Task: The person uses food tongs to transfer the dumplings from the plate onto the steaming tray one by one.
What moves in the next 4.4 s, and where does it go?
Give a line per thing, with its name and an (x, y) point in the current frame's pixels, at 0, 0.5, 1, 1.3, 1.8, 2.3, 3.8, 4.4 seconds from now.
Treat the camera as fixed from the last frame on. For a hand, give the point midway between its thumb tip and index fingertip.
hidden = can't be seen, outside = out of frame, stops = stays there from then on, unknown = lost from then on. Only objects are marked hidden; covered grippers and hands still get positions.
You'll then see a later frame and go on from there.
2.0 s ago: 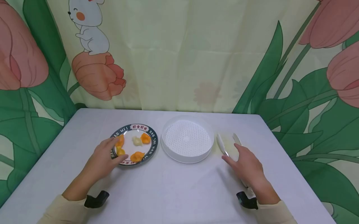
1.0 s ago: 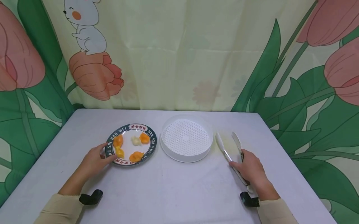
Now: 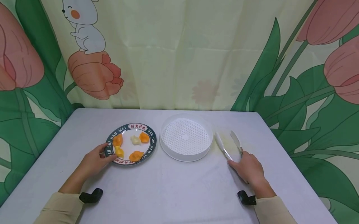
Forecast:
metal food tongs with white tips: (233, 154) (235, 142) (209, 141) (191, 146) (171, 153) (159, 156) (158, 155) (182, 136)
orange dumpling: (136, 156) (136, 156) (136, 156) (136, 156) (136, 156) (136, 156) (139, 153) (164, 127)
right hand: (238, 159) (242, 150) (220, 149) (204, 152) (184, 158) (171, 160) (170, 160) (192, 142)

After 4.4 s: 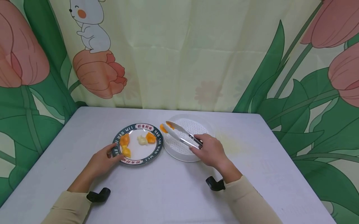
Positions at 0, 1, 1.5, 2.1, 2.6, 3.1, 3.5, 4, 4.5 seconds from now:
metal food tongs with white tips: (185, 136) (194, 132) (192, 133) (190, 132) (190, 131) (178, 136) (163, 143) (159, 146) (160, 144)
orange dumpling: (166, 127) (182, 126) (181, 127) stops
right hand: (194, 143) (204, 137) (202, 138) (200, 138) (200, 136) (188, 143) (174, 150) (168, 153) (169, 151)

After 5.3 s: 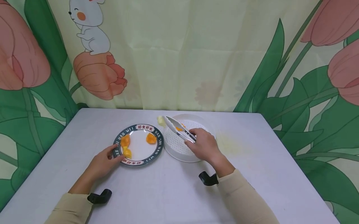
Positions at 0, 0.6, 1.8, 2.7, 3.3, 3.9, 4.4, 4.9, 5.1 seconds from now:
metal food tongs with white tips: (181, 129) (189, 133) (183, 131) (163, 146) (160, 148) (161, 148) (166, 139) (180, 132) (189, 129)
white dumpling: (162, 121) (173, 124) (174, 129) stops
orange dumpling: (151, 139) (151, 139) (151, 139) (151, 139) (151, 139) (148, 143) (148, 130) (160, 123) (169, 120)
right hand: (189, 137) (198, 139) (192, 140) (171, 155) (169, 157) (170, 157) (176, 148) (191, 141) (200, 137)

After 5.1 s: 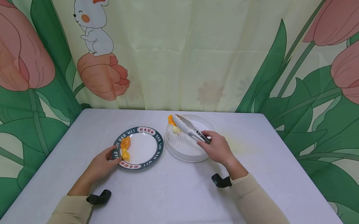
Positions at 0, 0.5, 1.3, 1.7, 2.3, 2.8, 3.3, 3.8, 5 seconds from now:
metal food tongs with white tips: (191, 129) (206, 126) (201, 126) (201, 126) (201, 126) (192, 126) (174, 137) (158, 148) (148, 155)
orange dumpling: (172, 120) (189, 118) (186, 121) stops
right hand: (202, 137) (215, 133) (211, 132) (210, 131) (210, 131) (204, 132) (187, 141) (170, 152) (161, 159)

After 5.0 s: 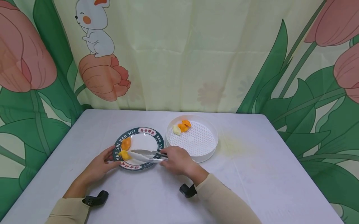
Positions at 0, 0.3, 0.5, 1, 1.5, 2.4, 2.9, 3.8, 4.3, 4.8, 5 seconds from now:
metal food tongs with white tips: (149, 156) (153, 152) (157, 149) (178, 138) (192, 138) (194, 140) (192, 138) (179, 141) (164, 143) (148, 147) (144, 147)
yellow dumpling: (125, 155) (127, 149) (131, 145) (151, 131) (168, 129) (172, 133) stops
right hand: (161, 160) (165, 157) (170, 153) (189, 144) (204, 143) (204, 145) (203, 144) (191, 146) (175, 149) (160, 153) (156, 153)

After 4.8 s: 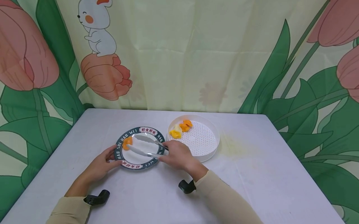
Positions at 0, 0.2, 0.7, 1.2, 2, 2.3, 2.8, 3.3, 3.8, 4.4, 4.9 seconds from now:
metal food tongs with white tips: (149, 146) (145, 147) (143, 147) (144, 144) (168, 134) (179, 134) (194, 135) (202, 138) (201, 139) (199, 137) (200, 132)
orange dumpling: (127, 143) (127, 143) (127, 143) (130, 140) (151, 126) (161, 125) (177, 124) (186, 129) stops
right hand: (161, 152) (157, 152) (154, 153) (156, 151) (180, 141) (190, 141) (205, 142) (213, 144) (213, 145) (210, 143) (211, 139)

